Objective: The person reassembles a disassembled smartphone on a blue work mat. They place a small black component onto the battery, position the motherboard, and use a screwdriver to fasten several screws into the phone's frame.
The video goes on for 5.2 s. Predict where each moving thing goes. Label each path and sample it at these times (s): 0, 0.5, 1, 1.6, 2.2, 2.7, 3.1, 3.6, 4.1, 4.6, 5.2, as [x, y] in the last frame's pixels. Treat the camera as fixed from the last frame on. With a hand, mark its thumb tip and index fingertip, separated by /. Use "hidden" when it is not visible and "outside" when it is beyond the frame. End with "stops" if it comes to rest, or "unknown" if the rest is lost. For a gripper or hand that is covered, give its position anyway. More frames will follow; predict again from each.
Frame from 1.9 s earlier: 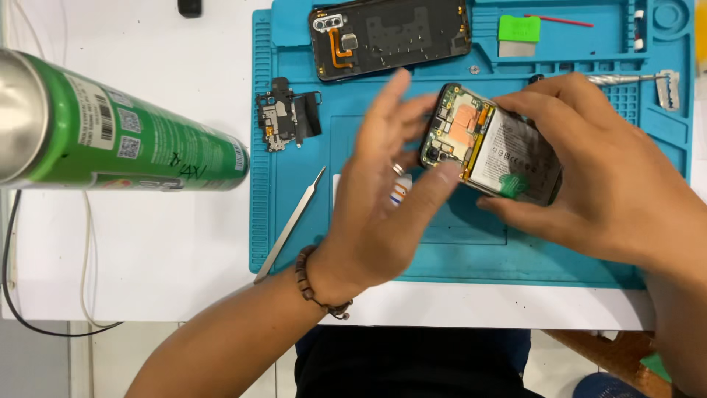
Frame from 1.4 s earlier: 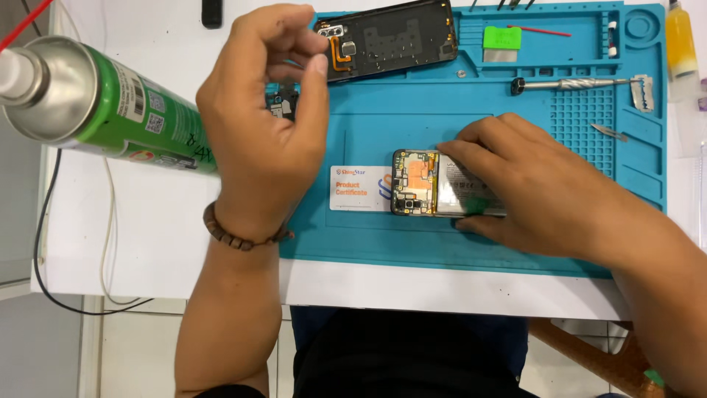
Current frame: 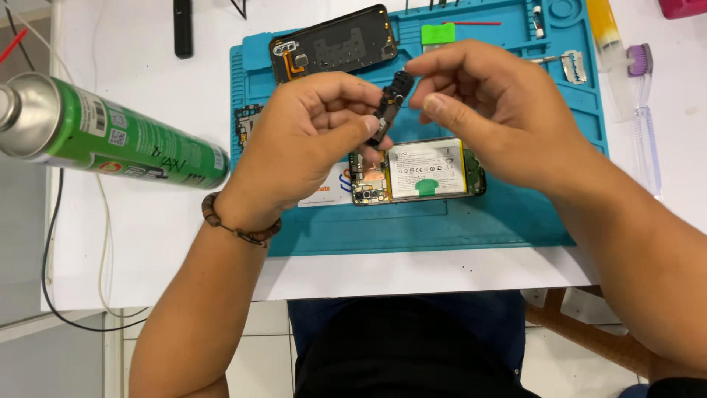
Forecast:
small black speaker module: [390, 107] [416, 103] [415, 110] [434, 95] [461, 139] [503, 105] [486, 131] [472, 158] [472, 162] stops
left hand: [376, 122]/[381, 104] [400, 125]/[407, 104] [399, 121]/[409, 109] [429, 152]/[418, 107] [432, 205]/[433, 155] [437, 203]/[440, 152] [437, 203]/[442, 154] [437, 207]/[445, 161] [440, 193]/[445, 173] [420, 188]/[473, 181] [423, 187]/[474, 178]
right hand: [427, 99]/[412, 72] [433, 92]/[430, 96] [444, 73]/[412, 109] [437, 105]/[436, 70] [472, 136]/[458, 119] [496, 114]/[479, 101] [485, 131]/[478, 84] [482, 153]/[468, 144] [477, 159]/[468, 150] [479, 162]/[476, 143] [480, 160]/[473, 145]

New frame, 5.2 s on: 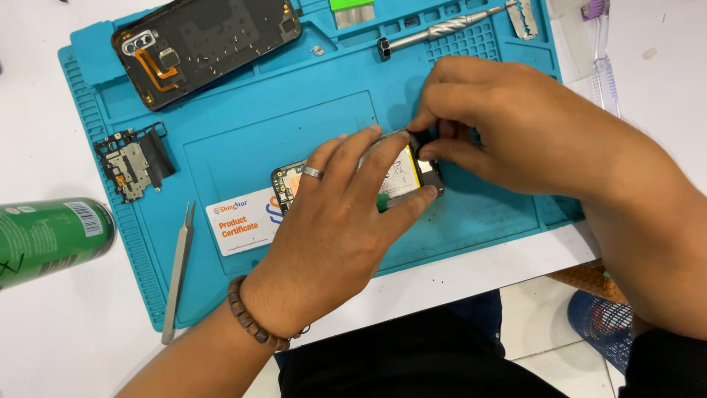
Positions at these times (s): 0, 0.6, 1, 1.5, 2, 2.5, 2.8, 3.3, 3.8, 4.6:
small black speaker module: [428, 163] [428, 162] [426, 161] [425, 165] [428, 164] [427, 162] [428, 161] [448, 162] [461, 123] [459, 91]
left hand: [373, 199]/[433, 185] [371, 197]/[424, 177] [374, 199]/[421, 178] [378, 195]/[422, 177] [376, 193]/[428, 179] [377, 201]/[427, 183] [383, 195]/[423, 179] [385, 190]/[396, 188] [385, 204]/[438, 177] [382, 195]/[426, 173]
right hand: [434, 150]/[423, 135] [432, 150]/[427, 138] [430, 154]/[423, 136] [424, 156]/[427, 137] [432, 160]/[426, 141] [444, 154]/[421, 137] [433, 157]/[423, 139] [461, 139]/[463, 129] [469, 87]/[464, 76] [470, 89]/[474, 68]

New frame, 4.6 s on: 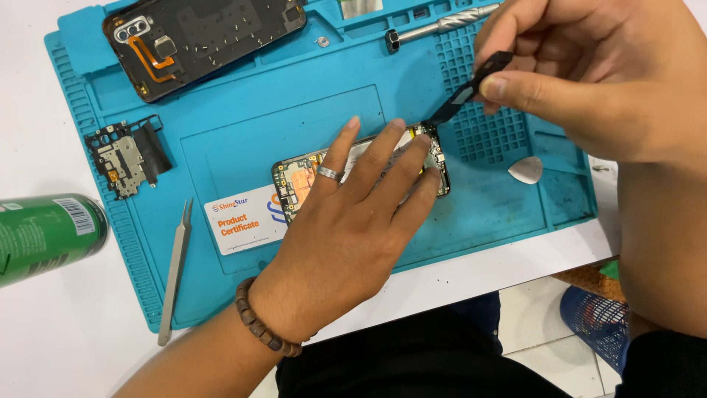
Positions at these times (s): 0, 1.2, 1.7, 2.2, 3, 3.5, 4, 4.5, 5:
small black speaker module: [470, 88] [397, 176] [395, 155] [442, 150] [433, 167] stops
left hand: [387, 195]/[434, 173] [364, 183]/[391, 168] [309, 134]/[313, 127] [293, 117]/[297, 127] [396, 194]/[415, 189] [393, 200]/[433, 190] [389, 197]/[433, 190] [387, 200]/[435, 187] [394, 194]/[432, 181]
right hand: [481, 86]/[486, 64] [447, 197]/[442, 194] [444, 157]/[441, 174] [446, 135]/[438, 122] [434, 161]/[436, 140] [433, 164]/[433, 141] [430, 165]/[432, 140] [433, 160]/[435, 139] [442, 159]/[432, 122]

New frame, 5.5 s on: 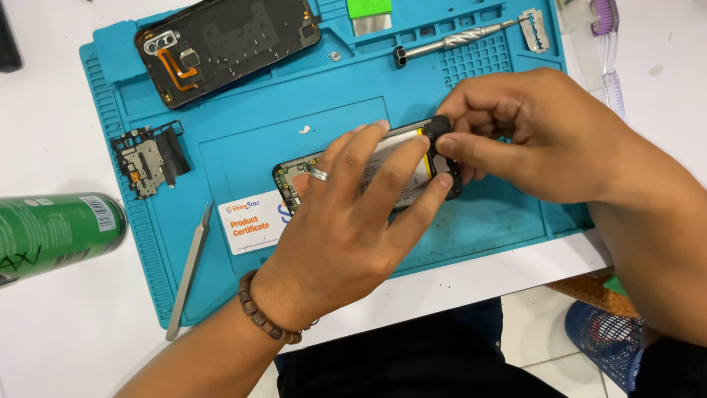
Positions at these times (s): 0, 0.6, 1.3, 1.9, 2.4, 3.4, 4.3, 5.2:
opened smartphone with exposed battery: [369, 171] [364, 164] [390, 215] [390, 223] [402, 125] [394, 109] [352, 201] [338, 205]
small black speaker module: [443, 157] [441, 149] [430, 212] [429, 223] [463, 98] [476, 77] [416, 176] [402, 182]
white product certificate card: [256, 221] [256, 221] [256, 221] [256, 221] [256, 221] [268, 220] [91, 302] [32, 303]
metal tweezers: [190, 270] [190, 270] [190, 270] [190, 270] [190, 270] [190, 270] [190, 270] [146, 250]
left hand: [419, 188]/[439, 175] [406, 177]/[426, 173] [430, 224]/[419, 189] [422, 238]/[422, 221] [389, 188]/[373, 92] [268, 233]/[237, 202] [72, 311]/[59, 313] [147, 257]/[129, 245]
right hand: [440, 147]/[438, 151] [441, 167]/[432, 145] [432, 235]/[425, 199] [436, 239]/[438, 221] [466, 105]/[475, 106] [476, 77]/[478, 88] [420, 190]/[426, 185] [404, 194]/[416, 171]

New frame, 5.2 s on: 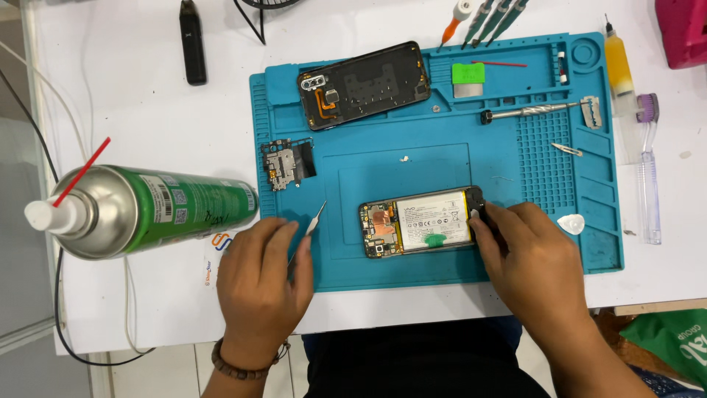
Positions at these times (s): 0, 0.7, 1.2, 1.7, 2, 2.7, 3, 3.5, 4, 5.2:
black and silver motherboard cover: [287, 164] [287, 164] [287, 164] [287, 164] [287, 164] [286, 163] [281, 168] [384, 236] [386, 229] [385, 230]
metal tweezers: [308, 232] [287, 225] [262, 223] [235, 252] stops
green spray can with red straw: [155, 209] [155, 209] [155, 209] [161, 201] [107, 172] [101, 171] stops
left hand: [304, 237]/[293, 227] [284, 236]/[280, 227] [250, 236]/[252, 230] [241, 216]/[125, 216] [194, 195]/[120, 184] [278, 184]/[251, 132] [265, 179]/[254, 156] [355, 282]/[359, 269] [357, 276]/[355, 268] [364, 271]/[363, 259]
right hand: [477, 221]/[488, 206] [521, 202]/[517, 194] [507, 208]/[498, 205] [504, 206]/[495, 205] [505, 208]/[495, 207] [502, 209]/[492, 209] [501, 210]/[494, 210] [432, 219]/[400, 188] [387, 227]/[378, 214] [385, 240]/[382, 211]

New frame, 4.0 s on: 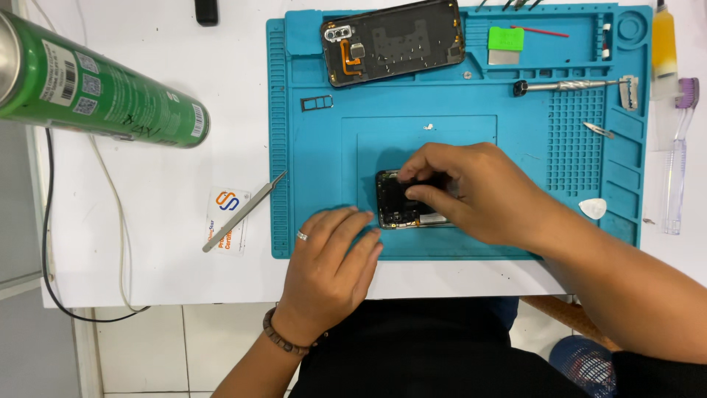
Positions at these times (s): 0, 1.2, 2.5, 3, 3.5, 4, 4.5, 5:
left hand: [379, 243]/[376, 234] [385, 239]/[384, 227] [393, 237]/[393, 213] [391, 230]/[389, 215] [390, 221]/[391, 217] [393, 228]/[395, 209] [401, 230]/[395, 209] [412, 239]/[396, 204]
right hand: [411, 195]/[403, 180] [406, 209]/[406, 178] [405, 205]/[405, 177] [403, 205]/[403, 175] [401, 205]/[394, 175] [416, 213]/[397, 170] [419, 226]/[421, 192] [433, 227]/[438, 185]

